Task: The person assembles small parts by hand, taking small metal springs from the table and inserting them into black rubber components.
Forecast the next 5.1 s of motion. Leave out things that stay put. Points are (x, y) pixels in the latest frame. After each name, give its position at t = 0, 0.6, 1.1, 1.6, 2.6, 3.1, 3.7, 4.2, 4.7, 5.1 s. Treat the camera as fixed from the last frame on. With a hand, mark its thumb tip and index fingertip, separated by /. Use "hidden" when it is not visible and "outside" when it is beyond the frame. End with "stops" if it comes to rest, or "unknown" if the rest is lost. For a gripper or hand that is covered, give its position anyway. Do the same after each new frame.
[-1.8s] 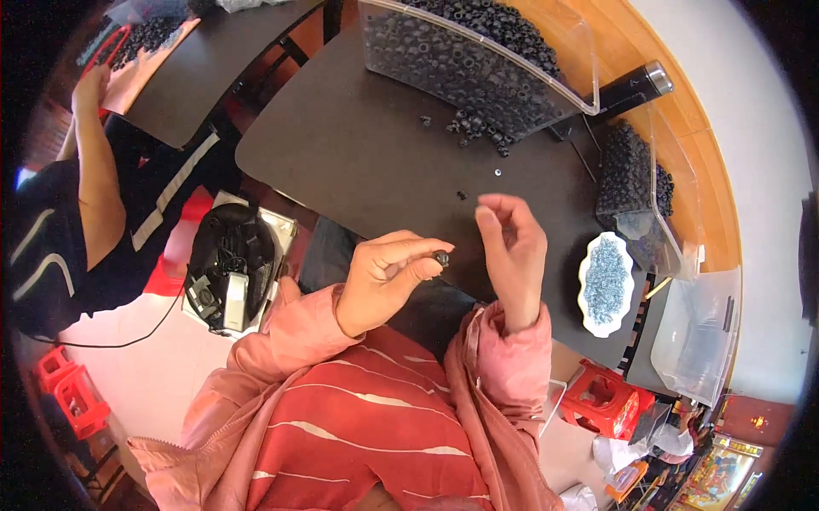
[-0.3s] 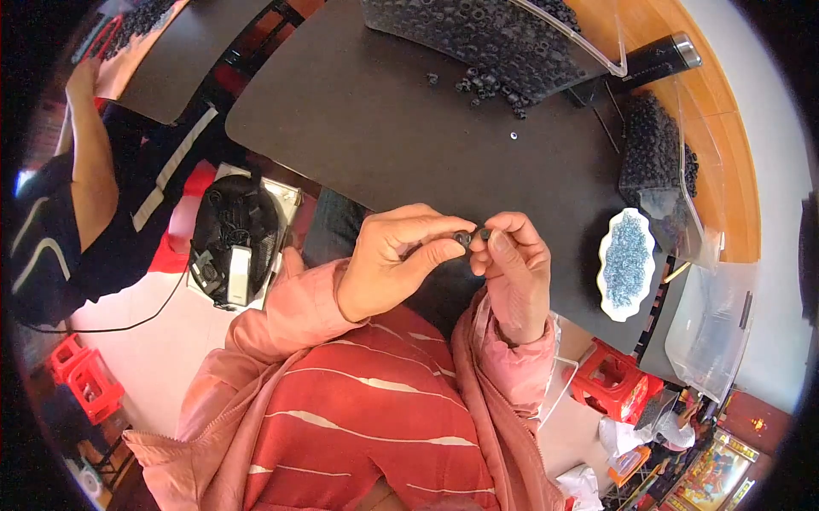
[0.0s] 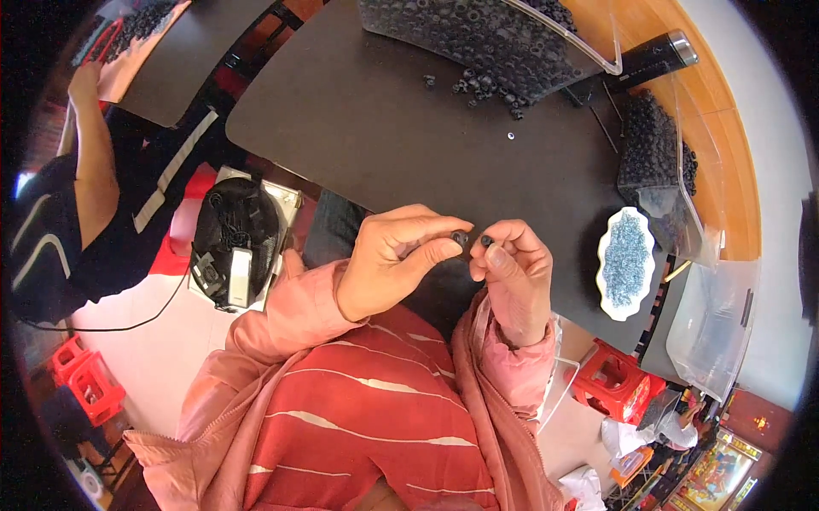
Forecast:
black round housing: (459, 238) (467, 256) (463, 255) (464, 265) (460, 272) (459, 275) (463, 283) (468, 270) (469, 283) (469, 295)
small black plug: (486, 240) (478, 254) (477, 257) (474, 265) (470, 272) (468, 276) hidden hidden hidden hidden
left hand: (453, 249)/(464, 229) (455, 260)/(470, 241) (453, 258)/(469, 242) (455, 267)/(471, 248) (444, 270)/(470, 256) (440, 270)/(465, 257) (441, 285)/(466, 272) (447, 272)/(475, 256) (448, 285)/(474, 267) (445, 297)/(469, 280)
right hand: (495, 247)/(489, 234) (494, 252)/(486, 252) (489, 255)/(490, 256) (482, 262)/(482, 265) (476, 275)/(477, 271) (471, 282)/(476, 276) (465, 287)/(473, 284) (480, 281)/(480, 269) (497, 275)/(463, 261) (497, 299)/(450, 289)

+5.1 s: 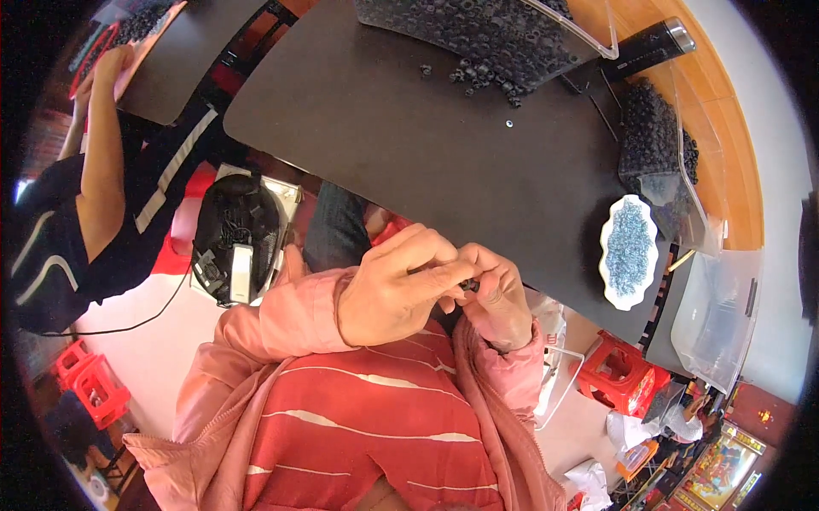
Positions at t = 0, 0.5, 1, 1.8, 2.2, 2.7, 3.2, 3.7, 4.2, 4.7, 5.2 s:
black round housing: (470, 284) (463, 287) (461, 272) (456, 248) (466, 250) (729, 144) hidden hidden hidden hidden hidden
black round housing: hidden hidden hidden hidden hidden hidden hidden (486, 104) (466, 184) (466, 194) (458, 164)
left hand: (446, 286)/(469, 268) (442, 288)/(464, 273) (432, 272)/(455, 259) (439, 254)/(456, 232) (452, 263)/(469, 235) (456, 221)/(469, 216) (431, 207)/(442, 202) (429, 181)/(437, 160) (453, 198)/(462, 161) (464, 206)/(470, 183) (458, 176)/(464, 159)
right hand: (498, 286)/(450, 278) (493, 282)/(444, 275) (478, 256)/(434, 261) (502, 240)/(463, 251) (471, 255)/(466, 252) (727, 152)/(719, 161) (498, 85)/(504, 70) (487, 107)/(490, 99) (485, 164)/(455, 188) (489, 199)/(475, 207) (614, 259)/(650, 243)

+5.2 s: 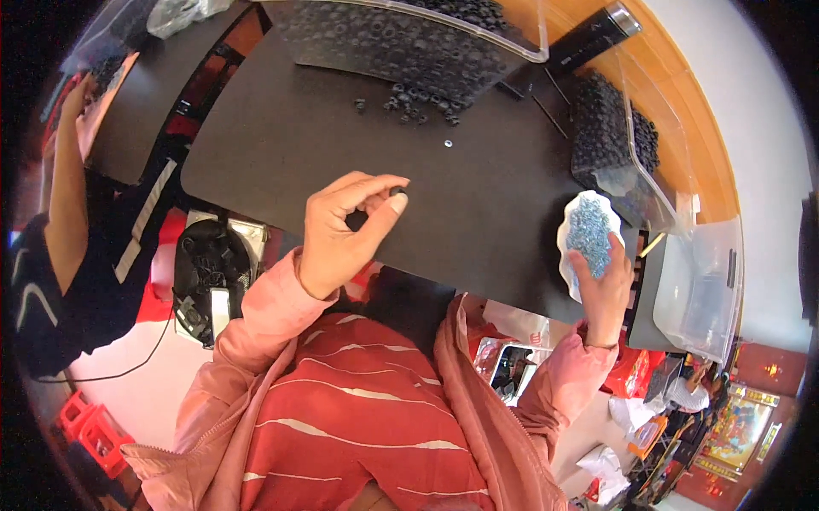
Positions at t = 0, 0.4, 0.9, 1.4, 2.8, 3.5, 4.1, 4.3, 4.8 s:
bunch of small metal springs: hidden hidden (596, 253) (597, 250) (472, 186) stops
right hand: (577, 257)/(614, 235) (584, 252)/(601, 242) (588, 251)/(602, 242) (591, 251)/(602, 242) (510, 177)/(508, 169) (485, 123)/(483, 99) (482, 122)/(481, 119) (506, 1)/(498, 13) (413, 14)/(414, 35)

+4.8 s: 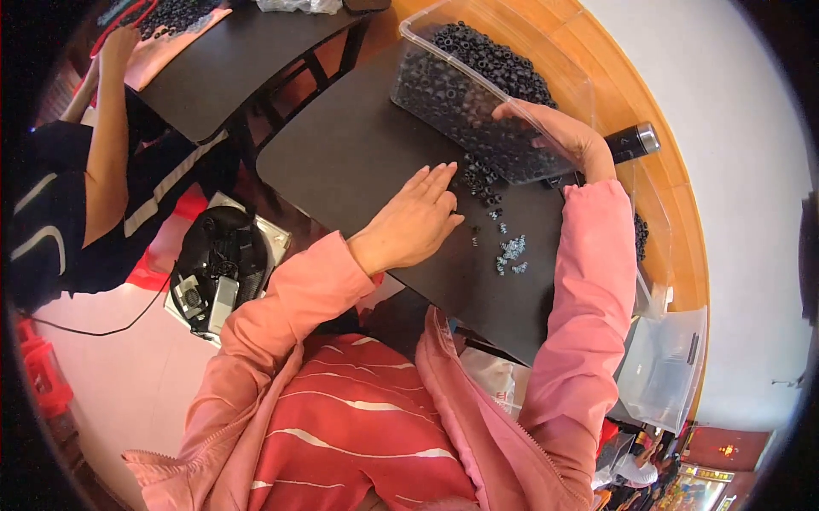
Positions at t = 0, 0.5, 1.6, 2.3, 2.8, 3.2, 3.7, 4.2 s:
black round housing: hidden hidden hidden hidden (447, 197) (467, 293) (455, 299) (448, 303)
handful of black round housings: hidden (537, 115) (471, 188) (479, 192) stops
left hand: (456, 220)/(446, 208) (461, 214)/(451, 204) (451, 203)/(445, 189) (452, 201)/(442, 196) (444, 205)/(447, 190) (458, 299)/(474, 280) (448, 304)/(460, 293) (447, 307)/(453, 296)
right hand: (508, 104)/(493, 116) (526, 97)/(532, 121) (453, 198)/(467, 190) (519, 179)/(481, 176) (520, 225)/(513, 219) (500, 297)/(492, 285) (484, 308)/(483, 295) (488, 262)/(495, 251)

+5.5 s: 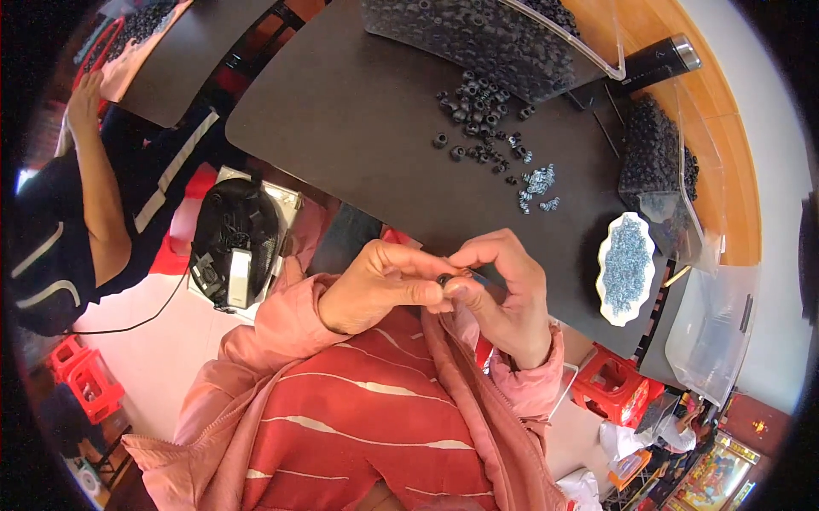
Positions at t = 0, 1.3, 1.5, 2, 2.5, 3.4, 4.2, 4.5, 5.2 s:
black round housing: (445, 281) (450, 258) (457, 261) (474, 268) (472, 286) (462, 352) (469, 328) (480, 273) (490, 257)
small black plug: hidden (515, 234) (508, 246) (496, 274) (479, 289) hidden hidden hidden hidden
left hand: (436, 294)/(457, 273) (439, 255)/(457, 248) (445, 257)/(466, 251) (466, 265)/(480, 256) (464, 284)/(474, 270) (445, 353)/(471, 339) (446, 327)/(476, 319) (472, 287)/(483, 261) (478, 273)/(488, 247)
right hand: (449, 284)/(464, 262) (531, 235)/(509, 221) (520, 251)/(499, 237) (507, 279)/(497, 266) (476, 306)/(488, 292) (462, 369)/(458, 339) (476, 335)/(466, 312) (529, 271)/(482, 261) (499, 256)/(486, 249)

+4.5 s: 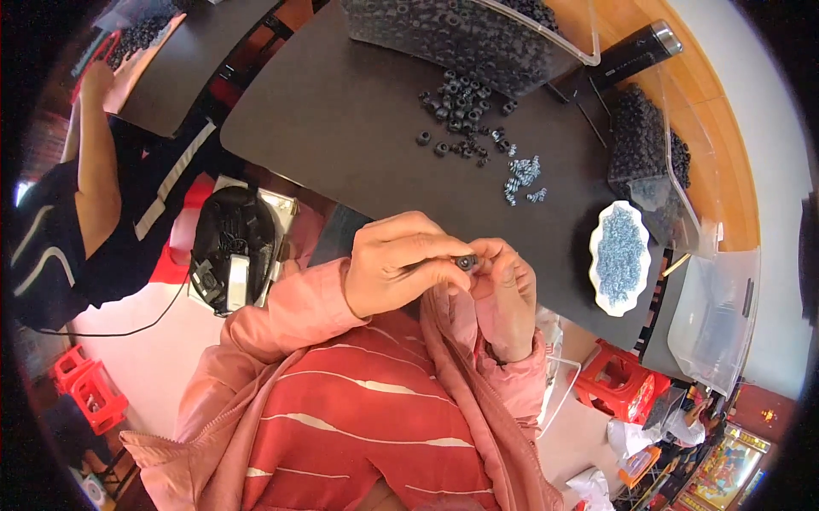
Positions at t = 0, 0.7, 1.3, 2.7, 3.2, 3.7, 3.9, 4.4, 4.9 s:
black round housing: (466, 262) (475, 247) (565, 184) hidden hidden hidden hidden hidden hidden
black round housing: hidden hidden hidden (462, 180) (436, 156) (441, 168) (441, 173) (441, 182) (409, 142)
small metal spring: hidden hidden hidden hidden hidden (466, 161) (446, 169) (443, 182) (411, 140)
left hand: (459, 276)/(467, 250) (465, 263)/(473, 236) (461, 234)/(469, 205) (452, 177)/(460, 174) (421, 150)/(443, 148) (424, 169)/(440, 160) (427, 177)/(441, 165) (433, 189)/(443, 173) (399, 149)/(408, 134)
right hand: (514, 257)/(467, 250) (484, 245)/(472, 240) (571, 198)/(572, 185) (471, 191)/(466, 166) (496, 139)/(502, 134) (476, 163)/(473, 152) (454, 176)/(449, 165) (472, 177)/(470, 164) (490, 167)/(493, 154)

